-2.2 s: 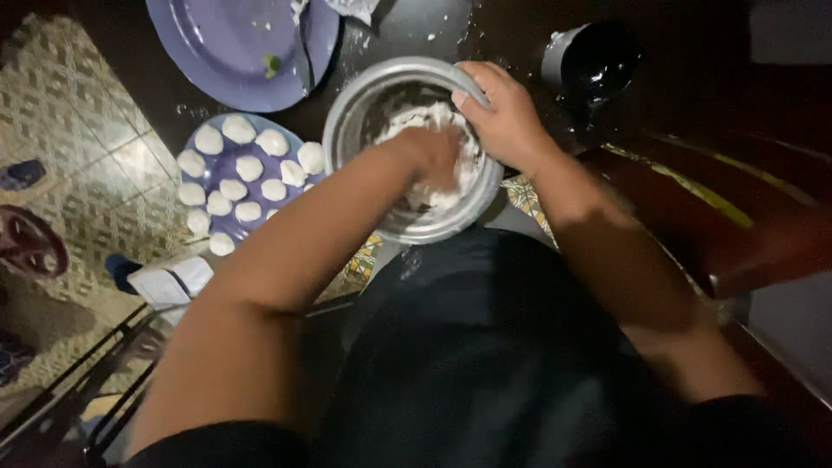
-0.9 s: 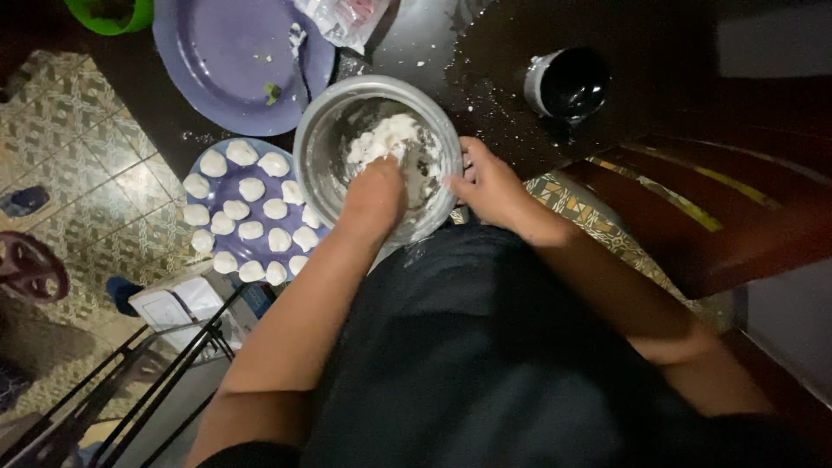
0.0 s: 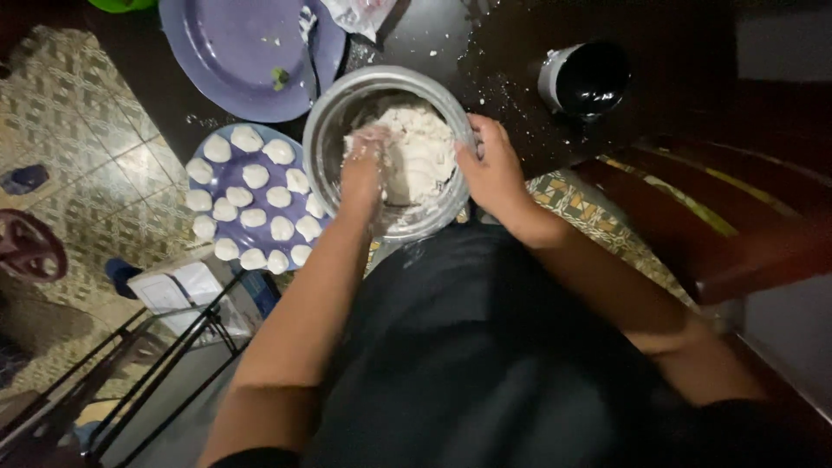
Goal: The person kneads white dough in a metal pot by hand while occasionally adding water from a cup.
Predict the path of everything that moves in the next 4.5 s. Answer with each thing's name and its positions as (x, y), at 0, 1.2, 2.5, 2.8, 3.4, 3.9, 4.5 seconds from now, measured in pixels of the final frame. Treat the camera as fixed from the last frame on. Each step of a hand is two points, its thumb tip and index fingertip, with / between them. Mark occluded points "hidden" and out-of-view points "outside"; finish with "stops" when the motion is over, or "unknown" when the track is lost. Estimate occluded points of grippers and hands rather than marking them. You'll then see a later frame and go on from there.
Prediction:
metal pot: (389, 153) (420, 141) (423, 139) (427, 129) (419, 142) (405, 139) (401, 143)
large lump of white dough: (410, 153) (421, 146) (436, 135) (439, 132) (432, 146) (422, 143) (422, 152)
left hand: (379, 138)/(385, 139) (460, 192)/(465, 170) (412, 96)/(399, 85) (477, 139)/(471, 138) (484, 152)/(480, 121) (468, 157)/(453, 121) (421, 154)/(420, 118)
right hand: (457, 147)/(466, 117) (424, 77)/(418, 47) (494, 129)/(505, 103) (491, 90)/(504, 65) (481, 154)/(495, 118) (462, 108)/(449, 63) (448, 98)/(447, 40)

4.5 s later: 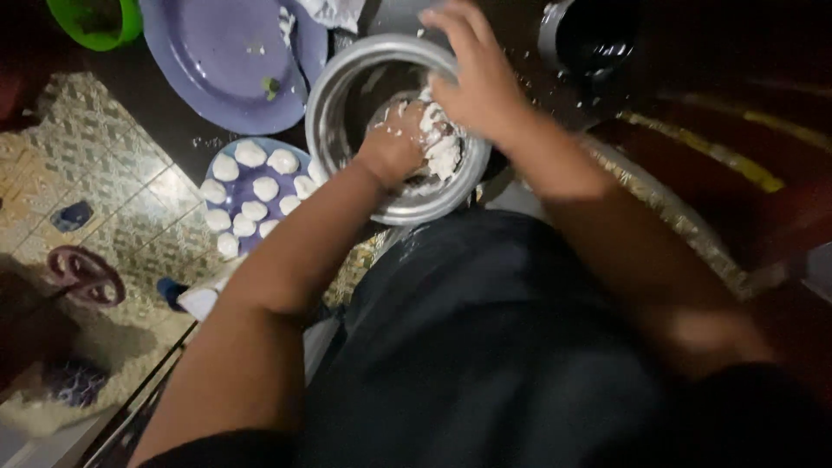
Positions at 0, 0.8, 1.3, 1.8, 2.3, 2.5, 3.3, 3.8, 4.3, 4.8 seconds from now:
metal pot: (398, 130) (422, 137) (426, 135) (426, 140) (418, 134) (416, 135) (419, 142) (424, 148) (431, 134) (424, 135)
large lump of white dough: (425, 139) (438, 130) (453, 141) (434, 145) (426, 138) (434, 142) (448, 142) (444, 147) (414, 128) (442, 118)
left hand: (424, 141)/(420, 105) (399, 104)/(397, 112) (483, 138)/(466, 139) (478, 139)/(455, 133) (457, 146)/(441, 108) (446, 182)/(417, 115) (419, 108)/(398, 104) (484, 174)/(472, 138) (434, 127)/(412, 113) (444, 127)/(434, 98)
right hand: (441, 76)/(430, 13) (487, 125)/(490, 88) (476, 91)/(475, 67) (470, 95)/(465, 72) (475, 97)/(475, 72) (475, 95)/(476, 72) (476, 105)/(477, 83) (471, 97)/(475, 74) (489, 102)/(496, 82) (489, 105)/(495, 82)

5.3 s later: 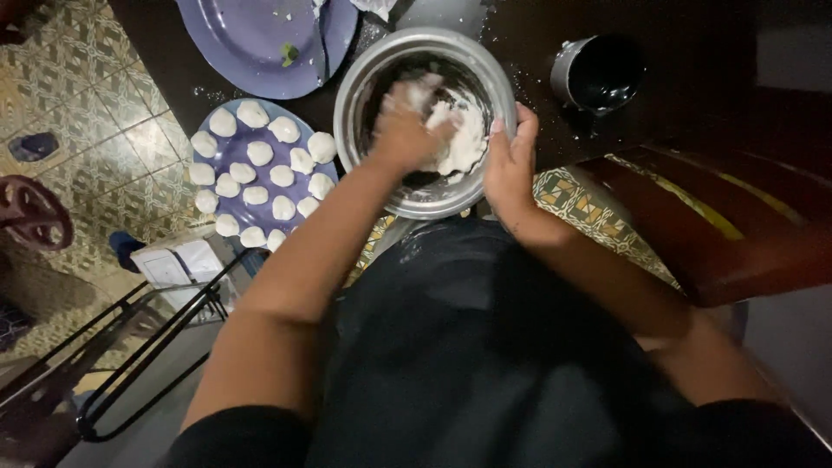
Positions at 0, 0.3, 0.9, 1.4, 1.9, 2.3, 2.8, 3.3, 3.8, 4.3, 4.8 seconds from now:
metal pot: (425, 124) (420, 125) (412, 124) (416, 124) (417, 118) (413, 115) (414, 114) (411, 106) (420, 102) (418, 121) (415, 128)
large lump of white dough: (445, 127) (448, 128) (439, 129) (443, 130) (438, 127) (433, 124) (438, 118) (432, 110) (441, 109) (433, 133) (422, 134)
left hand: (457, 120)/(401, 81) (476, 149)/(473, 107) (459, 116)/(442, 100) (445, 103)/(446, 85) (414, 167)/(408, 145) (427, 179)/(433, 120) (453, 138)/(457, 100) (421, 144)/(444, 132) (470, 85)/(460, 77) (442, 103)/(403, 75) (443, 169)/(464, 144)
right hand: (498, 124)/(506, 105) (496, 121)/(507, 98) (487, 117)/(499, 97) (487, 114)/(497, 96) (489, 116)/(498, 96) (488, 113)/(499, 93) (487, 116)/(500, 94) (488, 108)/(505, 85) (500, 104)/(511, 76) (487, 94)/(497, 69) (474, 89)/(485, 61)

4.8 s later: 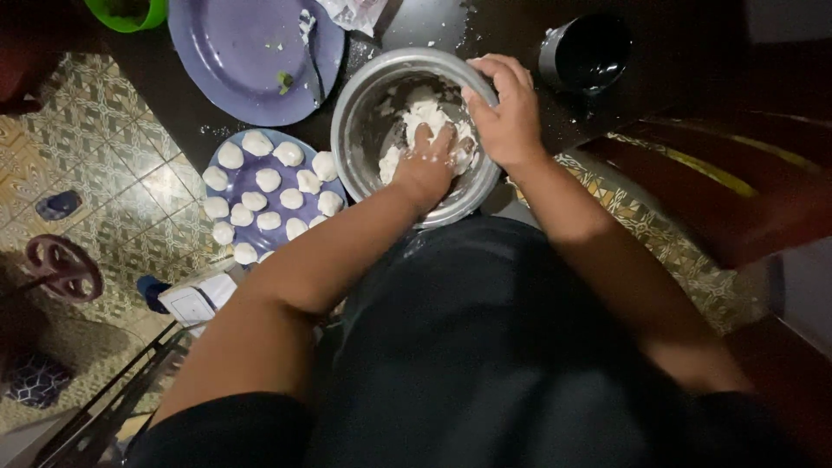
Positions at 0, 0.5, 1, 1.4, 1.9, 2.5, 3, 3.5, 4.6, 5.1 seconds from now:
large lump of white dough: (425, 143) (434, 136) (431, 131) (433, 134) (438, 126) (434, 131) (442, 136) (436, 152) (433, 143) (421, 133)
left hand: (449, 174)/(467, 148) (438, 120)/(423, 112) (464, 156)/(460, 128) (456, 149)/(456, 125) (383, 89)/(396, 91) (470, 149)/(470, 119) (473, 100)/(461, 93) (462, 174)/(461, 133) (437, 138)/(438, 117) (461, 155)/(461, 172)
right hand: (468, 93)/(476, 65) (473, 161)/(503, 120) (489, 136)/(498, 104) (484, 133)/(496, 99) (482, 141)/(500, 103) (485, 108)/(490, 88) (479, 103)/(483, 77) (458, 94)/(459, 70) (466, 125)/(481, 83) (467, 134)/(475, 106)

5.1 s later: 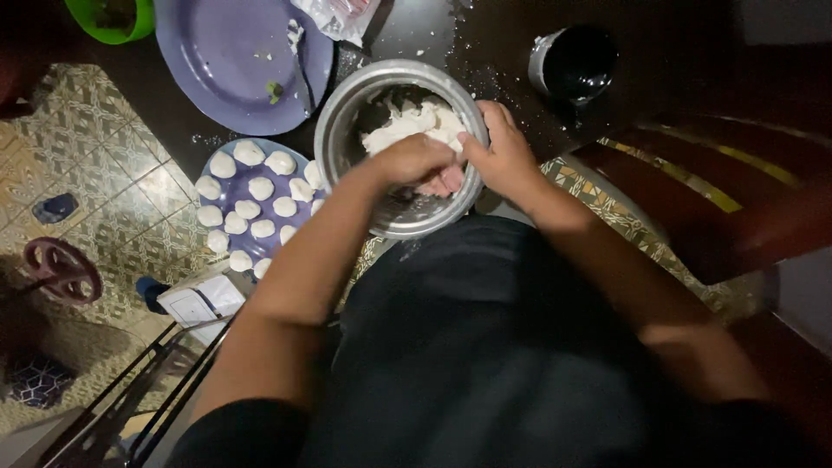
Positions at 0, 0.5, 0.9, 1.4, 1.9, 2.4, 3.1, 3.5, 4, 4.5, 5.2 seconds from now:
metal pot: (402, 148) (395, 145) (397, 136) (413, 140) (420, 144) (416, 142) (394, 142) (421, 155) (432, 137) (433, 134) (442, 139)
large lump of white dough: (416, 137) (408, 135) (418, 132) (438, 132) (443, 140) (439, 148) (424, 147) (441, 178) (433, 169) (452, 139) (459, 133)
left hand: (456, 159)/(457, 176) (439, 153)/(445, 159) (434, 108)/(415, 88) (420, 90)/(420, 91) (448, 95)/(447, 103) (482, 144)/(472, 117) (426, 125)/(426, 108) (435, 180)/(434, 167) (426, 177)/(422, 156) (472, 158)/(483, 131) (471, 147)/(492, 108)
right hand: (463, 138)/(470, 109) (455, 122)/(469, 88) (463, 119)/(474, 83) (473, 119)/(494, 78) (473, 91)/(473, 59) (463, 86)/(458, 51) (461, 132)/(489, 78) (479, 113)/(478, 81) (481, 83)/(480, 51) (470, 80)/(470, 47) (517, 130)/(525, 108)

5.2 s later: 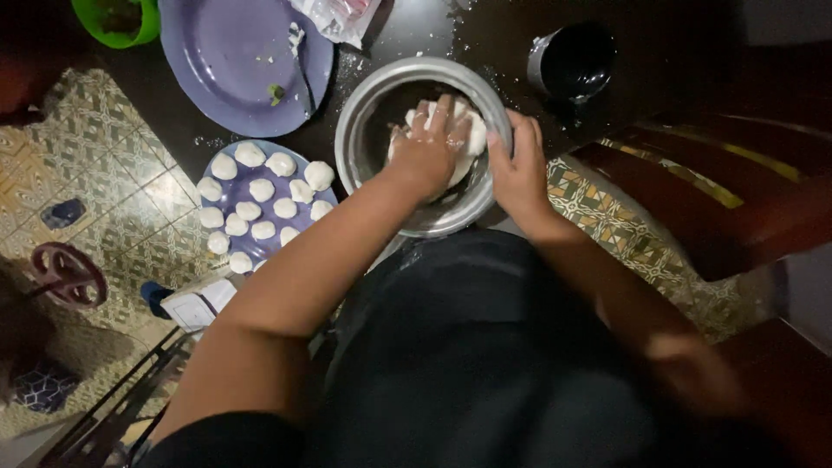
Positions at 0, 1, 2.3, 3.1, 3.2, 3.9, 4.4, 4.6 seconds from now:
metal pot: (422, 146) (450, 163) (453, 170) (448, 173) stops
large lump of white dough: (439, 139) (476, 172) (459, 166) (473, 172) (471, 173) (468, 171) stops
left hand: (452, 153)/(470, 114) (487, 193)/(496, 149) (460, 189)/(470, 167) (470, 159)/(476, 146) (466, 154)/(470, 145) (464, 175)/(455, 175) (482, 140)/(490, 176) (459, 156)/(464, 152)
right hand: (495, 134)/(502, 112) (486, 105)/(487, 81) (475, 111)/(473, 84) (466, 114)/(463, 88) (468, 113)/(464, 87) (464, 114)/(461, 87) stops

